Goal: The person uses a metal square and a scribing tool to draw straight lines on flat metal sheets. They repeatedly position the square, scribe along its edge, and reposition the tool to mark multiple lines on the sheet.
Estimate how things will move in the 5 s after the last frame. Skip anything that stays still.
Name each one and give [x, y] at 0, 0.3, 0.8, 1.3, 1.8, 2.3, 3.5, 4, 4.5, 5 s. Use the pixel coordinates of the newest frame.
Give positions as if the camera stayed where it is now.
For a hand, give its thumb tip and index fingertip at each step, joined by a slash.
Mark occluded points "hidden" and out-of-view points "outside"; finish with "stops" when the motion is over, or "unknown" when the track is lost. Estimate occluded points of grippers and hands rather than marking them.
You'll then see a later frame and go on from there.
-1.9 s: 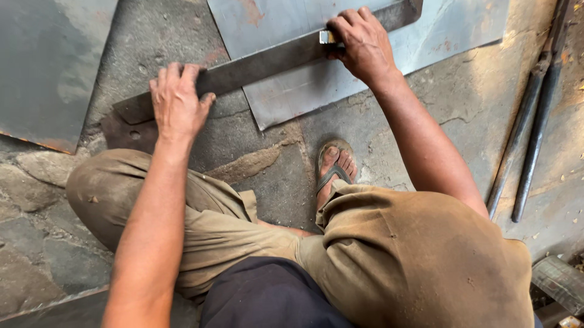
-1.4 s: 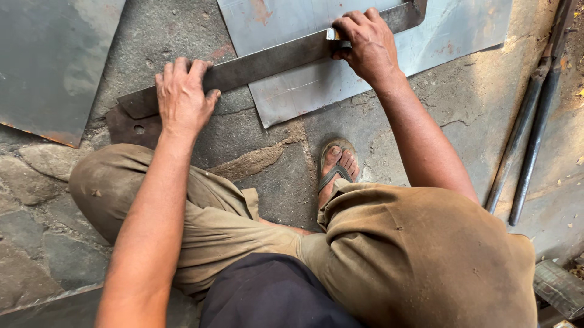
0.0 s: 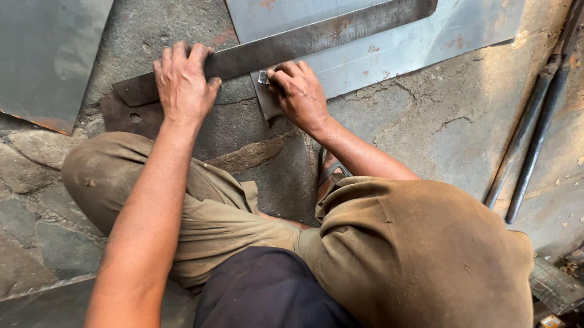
L-shaped steel square: [288, 45] [288, 45] [293, 43] [297, 33] [417, 78] [567, 97] [301, 63] [284, 89] [281, 81] [271, 86]
light blue-grey rectangular metal sheet: [362, 29] [362, 29] [362, 29] [362, 29] [362, 29] [385, 2] [381, 38] stops
small black and yellow scribing tool: [266, 77] [265, 77] [267, 76] [303, 105] [410, 124] [543, 134] [364, 109] [356, 145] [355, 135] [353, 146]
left hand: [219, 82]/[208, 53] [219, 82]/[206, 53] [219, 81]/[207, 55] [215, 69]/[199, 35] [342, 130]/[332, 108] [277, 54]/[260, 48] [261, 83]/[250, 65] [227, 67]/[232, 28] [226, 64]/[232, 26] [222, 76]/[228, 41]
right hand: [272, 85]/[271, 74] [273, 83]/[270, 74] [275, 79]/[270, 69] [296, 121]/[297, 96] [398, 112]/[393, 112] [533, 120]/[527, 119] [355, 108]/[352, 113] [352, 149]/[361, 128] [348, 144]/[361, 121] [347, 152]/[360, 129]

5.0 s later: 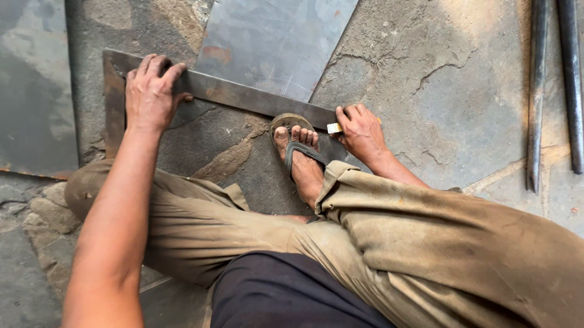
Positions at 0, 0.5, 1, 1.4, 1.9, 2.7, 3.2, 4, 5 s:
L-shaped steel square: [233, 95] [229, 97] [225, 94] [234, 94] [231, 95] [234, 102] [226, 106] [220, 108] [221, 106]
small black and yellow scribing tool: [337, 128] [335, 134] [339, 129] [312, 75] [322, 96] [336, 127] [333, 133] [326, 133] [320, 98]
left hand: [190, 100]/[182, 68] [189, 104]/[180, 72] [193, 101]/[187, 68] [200, 95]/[196, 67] [203, 99]/[197, 69] [195, 108]/[187, 78] [192, 113]/[183, 86] [186, 116]/[178, 89] [188, 98]/[186, 84]
right hand: [334, 137]/[338, 109] [338, 140]/[338, 113] [340, 138]/[341, 113] [310, 88]/[309, 80] [263, 83]/[234, 74] [334, 139]/[340, 109] [335, 143]/[335, 116] [331, 143]/[332, 116] [285, 101]/[259, 93]

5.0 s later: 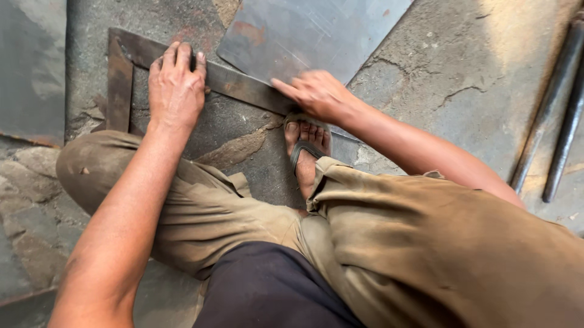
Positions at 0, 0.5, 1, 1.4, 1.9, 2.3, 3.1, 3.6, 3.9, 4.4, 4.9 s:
L-shaped steel square: [233, 85] [242, 85] [404, 18] [541, 11] outside outside [373, 35] [330, 22] [330, 22] [308, 26] [313, 29]
light blue-grey rectangular metal sheet: [324, 18] [324, 18] [324, 18] outside outside outside [282, 14] stops
small black and yellow scribing tool: [338, 94] [339, 75] [392, 49] [528, 68] [524, 70] [514, 74] [396, 32] [373, 10] [371, 9] [378, 108] [310, 74]
left hand: [198, 70]/[198, 54] [199, 91]/[188, 44] unknown
right hand: [302, 92]/[277, 78] [338, 83]/[339, 68] [387, 70]/[386, 50] [483, 63]/[515, 55] [481, 60]/[507, 62] [473, 63]/[500, 68] [379, 51]/[404, 22] [360, 36]/[377, 1] [357, 34]/outside [374, 109]/[374, 93] [312, 82]/[311, 67]

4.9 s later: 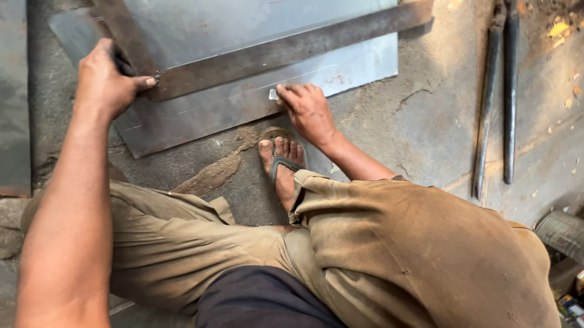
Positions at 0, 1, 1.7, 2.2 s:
small black and yellow scribing tool: [276, 95] [261, 120] [265, 90] [317, 44]
right hand: [279, 102]/[277, 88] [264, 108]/[257, 104] [278, 97]/[274, 93] [318, 60]/[320, 32]

